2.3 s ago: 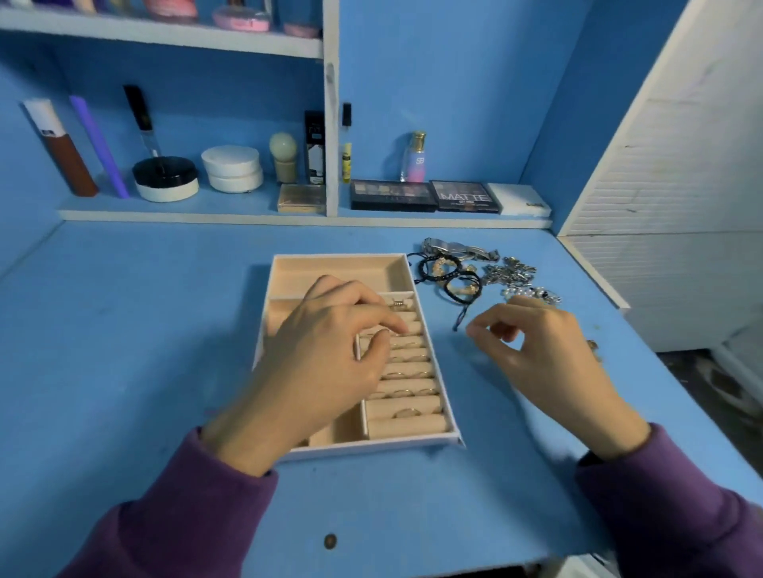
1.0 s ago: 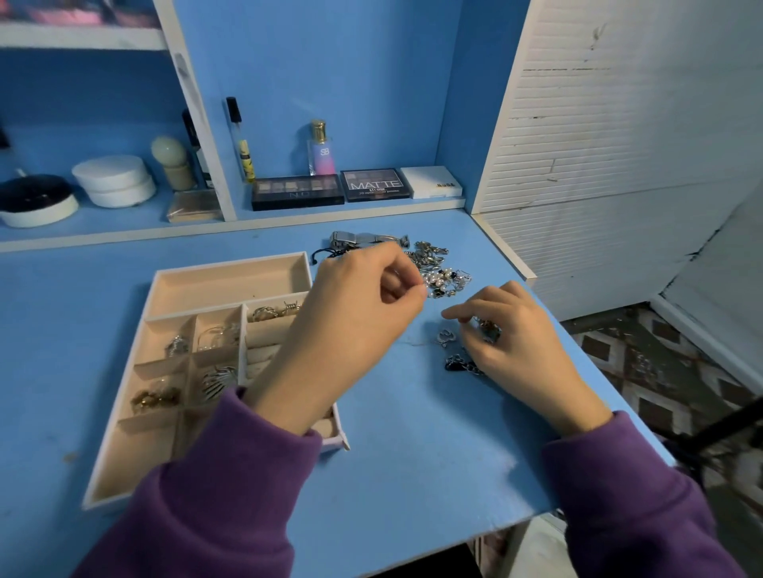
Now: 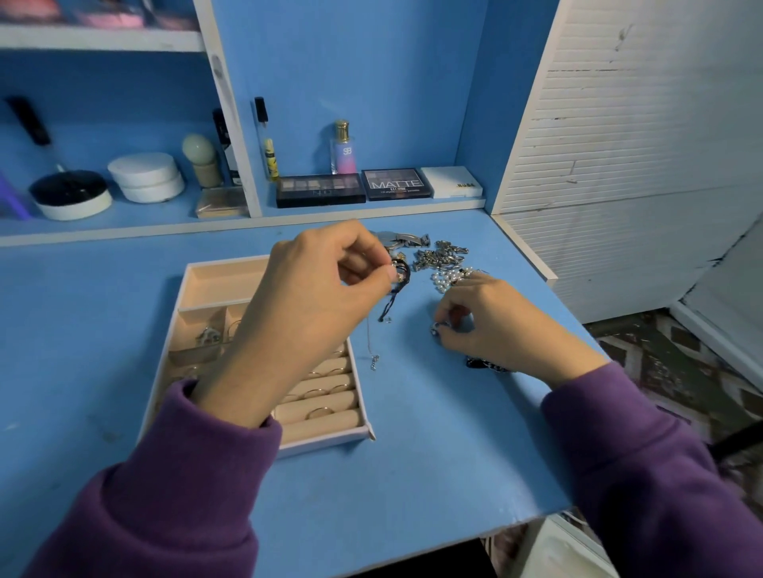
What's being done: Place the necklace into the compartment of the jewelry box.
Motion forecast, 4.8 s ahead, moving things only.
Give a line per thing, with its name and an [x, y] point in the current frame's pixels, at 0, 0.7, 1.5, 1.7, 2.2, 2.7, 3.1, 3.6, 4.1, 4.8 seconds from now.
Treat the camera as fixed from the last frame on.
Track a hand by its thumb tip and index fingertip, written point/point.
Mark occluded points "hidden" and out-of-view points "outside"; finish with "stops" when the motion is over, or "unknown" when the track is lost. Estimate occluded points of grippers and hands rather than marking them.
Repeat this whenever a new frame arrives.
thin silver chain necklace: [371, 340] [234, 231] [91, 304] [75, 324] [77, 303] [122, 355] [140, 350] [199, 380] hidden hidden
small silver pendant piece: [436, 331] [299, 269] [192, 331] hidden hidden hidden hidden hidden hidden hidden
left hand: [400, 267]/[397, 268] [229, 192]/[243, 178] [89, 281]/[99, 278] [84, 308]/[90, 305] [32, 281]/[40, 274] [107, 329]/[102, 323] [153, 320]/[161, 313] [204, 361]/[216, 358] [214, 332]/[255, 340] [498, 364]/[497, 344]
right hand: [439, 331]/[441, 329] [308, 272]/[302, 274] [197, 315]/[185, 316] [188, 354]/[134, 353] [126, 400]/[120, 409] [171, 360]/[165, 365] [213, 344]/[191, 341] [262, 335]/[245, 336] [350, 322]/[333, 322] [524, 306]/[497, 297]

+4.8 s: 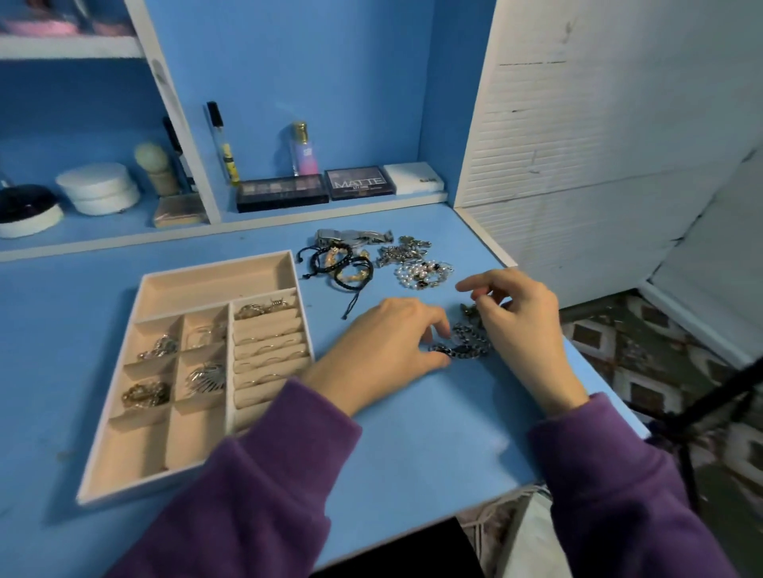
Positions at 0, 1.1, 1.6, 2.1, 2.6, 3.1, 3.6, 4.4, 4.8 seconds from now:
silver chain bracelet with black plate: [459, 347] [423, 279] [369, 263] [331, 270] [122, 237] outside [61, 455] [86, 467] [134, 452]
tiny fine silver chain: hidden [440, 342] [425, 343] [396, 334] [272, 307] [183, 341] [151, 350] [138, 329] hidden
left hand: [457, 352]/[457, 332] [434, 212]/[426, 214] [385, 188]/[376, 188] [349, 191]/[335, 191] [136, 84]/[106, 80] [7, 245]/outside [119, 381]/[103, 387] [128, 418]/[121, 425] [150, 444]/[163, 424]
right hand: [481, 294]/[455, 287] [471, 318]/[427, 299] [421, 338]/[446, 340] [397, 325]/[405, 330] [271, 301]/[286, 307] [183, 335]/[200, 340] [157, 343]/[171, 344] [137, 316]/[144, 322] [165, 327]/[167, 334]

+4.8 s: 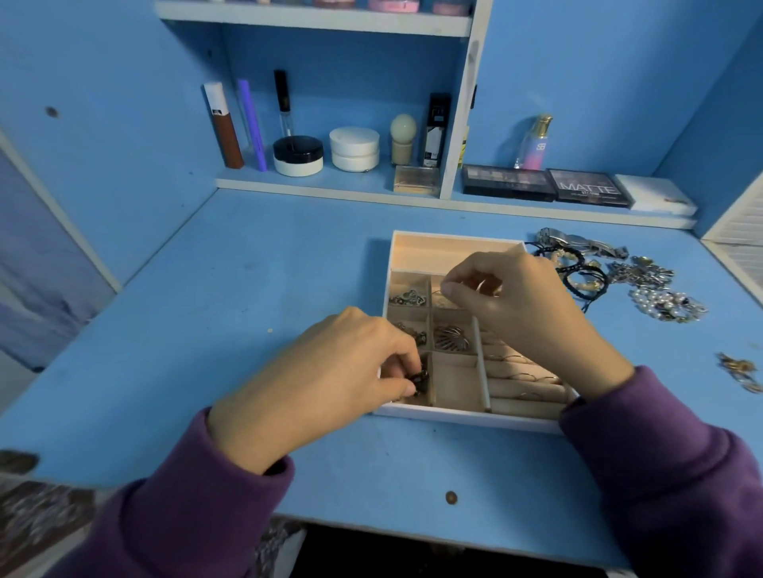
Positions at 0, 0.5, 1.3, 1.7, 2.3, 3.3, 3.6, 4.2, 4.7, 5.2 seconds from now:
gold link bracelet: [739, 369] [739, 369] [739, 369] [717, 365] [762, 327] [745, 317] [647, 283] [411, 343] [397, 388] [397, 388]
pearl bracelet with black clover charm: [658, 303] [658, 303] [658, 303] [658, 303] [680, 307] [646, 287] [618, 205] [413, 229] [446, 276] [474, 358]
left hand: [425, 380]/[428, 366] [428, 365]/[423, 357] [751, 368]/[751, 376] [743, 363]/[738, 372] [676, 320]/[689, 314] [690, 240]/[691, 249] [646, 150]/[657, 162] [426, 174]/[433, 186] [461, 232]/[462, 245] [494, 330]/[493, 334]
right hand: [441, 283]/[439, 290] [481, 287]/[478, 295] outside/[744, 347] [729, 364]/[731, 368] outside outside [695, 260]/[707, 262] [412, 325]/[418, 325] [473, 289]/[461, 270] [531, 301]/[518, 287]

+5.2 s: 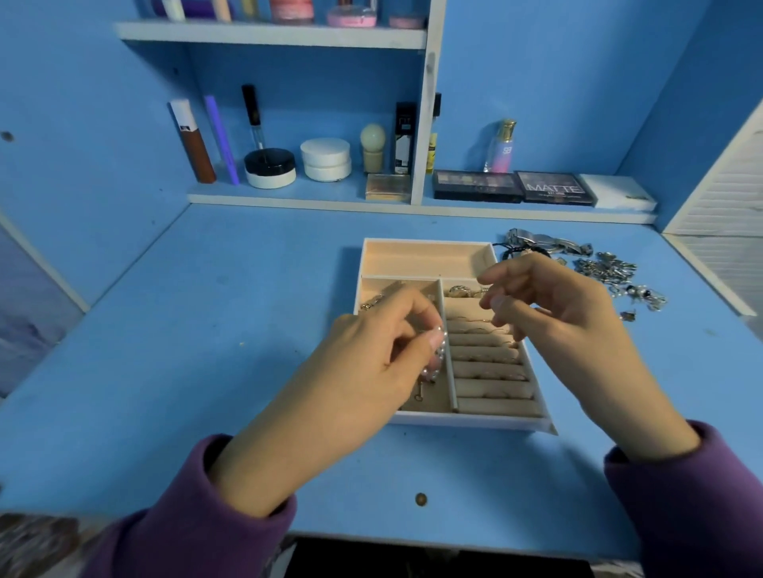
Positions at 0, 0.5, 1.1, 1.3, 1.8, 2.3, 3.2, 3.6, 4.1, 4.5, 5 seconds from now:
pearl bracelet with black clover charm: [433, 360] [426, 387] hidden hidden hidden hidden hidden [420, 395] stops
pearl bracelet with dark square charm: [625, 304] [625, 304] [625, 304] [625, 304] [621, 308] [625, 307] [589, 258] [521, 232] [437, 361] [420, 387] [420, 387]
silver bow piece with black bead: [637, 293] [637, 293] [637, 293] [637, 293] [637, 293] [647, 297] [666, 250] [612, 222] [500, 290] [459, 327] [425, 380]
left hand: [451, 331]/[450, 336] [422, 359]/[426, 366] [567, 297]/[565, 292] [592, 284]/[597, 287] [602, 291]/[603, 296] [619, 290]/[611, 292] [630, 200]/[629, 207] [543, 171]/[546, 183] [466, 313]/[466, 320] [426, 356]/[428, 358] [363, 286]/[373, 275]
right hand: [491, 301]/[475, 288] [546, 299]/[526, 279] [659, 289]/[641, 271] [662, 293]/[649, 275] [700, 300]/[674, 276] [673, 302]/[661, 297] [676, 252]/[681, 251] [630, 220]/[639, 219] [524, 287]/[511, 286] [463, 326]/[468, 331] [429, 371]/[428, 378]

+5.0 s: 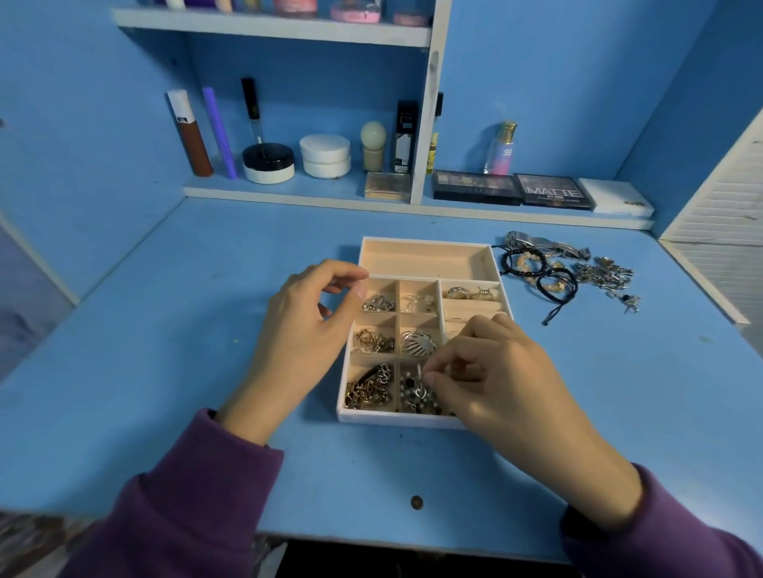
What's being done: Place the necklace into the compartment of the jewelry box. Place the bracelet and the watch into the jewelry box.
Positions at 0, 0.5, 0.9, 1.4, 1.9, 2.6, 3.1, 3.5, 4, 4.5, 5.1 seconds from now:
silver bow piece with black bead: [629, 303] [629, 303] [627, 300] [625, 297] [615, 278] [486, 312] [420, 390] [420, 390] [420, 390] [420, 390] hidden
black braided cord bracelet: [556, 284] [556, 284] [556, 284] [556, 284] [556, 284] [556, 284] [556, 284] [556, 284] [556, 284] [556, 284] [592, 258]
left hand: [362, 286]/[372, 275] [376, 287]/[386, 276] [465, 287]/[471, 275] [464, 290]/[473, 279] [445, 280]/[460, 270] [394, 267]/[407, 253] [389, 266]/[400, 253] [363, 278]/[353, 245] [354, 281]/[361, 286] [382, 284]/[381, 256] [531, 259]/[535, 251]
right hand: [427, 373]/[426, 380] [476, 341]/[463, 344] [614, 295]/[599, 290] [628, 298]/[631, 295] [624, 281]/[629, 275] [485, 316]/[479, 287] [433, 383]/[407, 363] [512, 306]/[502, 291] [511, 304]/[498, 298] [548, 293]/[539, 290] [592, 261]/[596, 262]

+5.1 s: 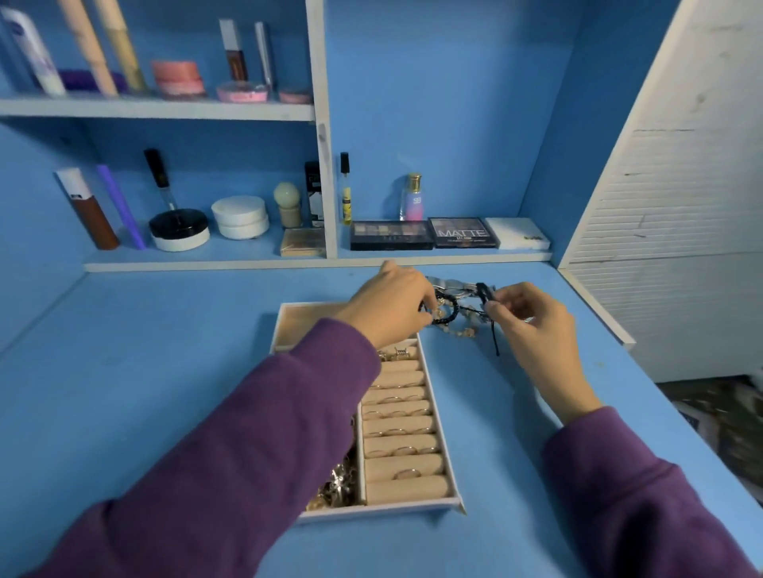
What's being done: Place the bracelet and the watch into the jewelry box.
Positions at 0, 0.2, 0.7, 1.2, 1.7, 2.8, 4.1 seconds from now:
black beaded bracelet: [440, 307] [444, 309] [418, 268] [317, 304] [313, 327] stops
black braided cord bracelet: [486, 301] [500, 293] [493, 295] [445, 290] [310, 304] [315, 328] [315, 328]
pale beige bead bracelet: [458, 325] [458, 325] [458, 325] [458, 325] [458, 325] hidden [564, 272]
bunch of silver metal chain links: [494, 314] [494, 314] [494, 314] [494, 314] [494, 314] [494, 314] [519, 308]
left hand: [432, 308]/[438, 298] [449, 318]/[450, 306] [412, 245]/[415, 241] [305, 286]/[312, 281] [284, 315]/[294, 305] [288, 301]/[304, 291] [522, 321]/[505, 294]
right hand: [488, 304]/[490, 305] [502, 293]/[506, 296] [494, 293]/[498, 294] [450, 293]/[453, 294] [329, 317]/[321, 314] [409, 297]/[388, 291] [577, 244]/[583, 255]

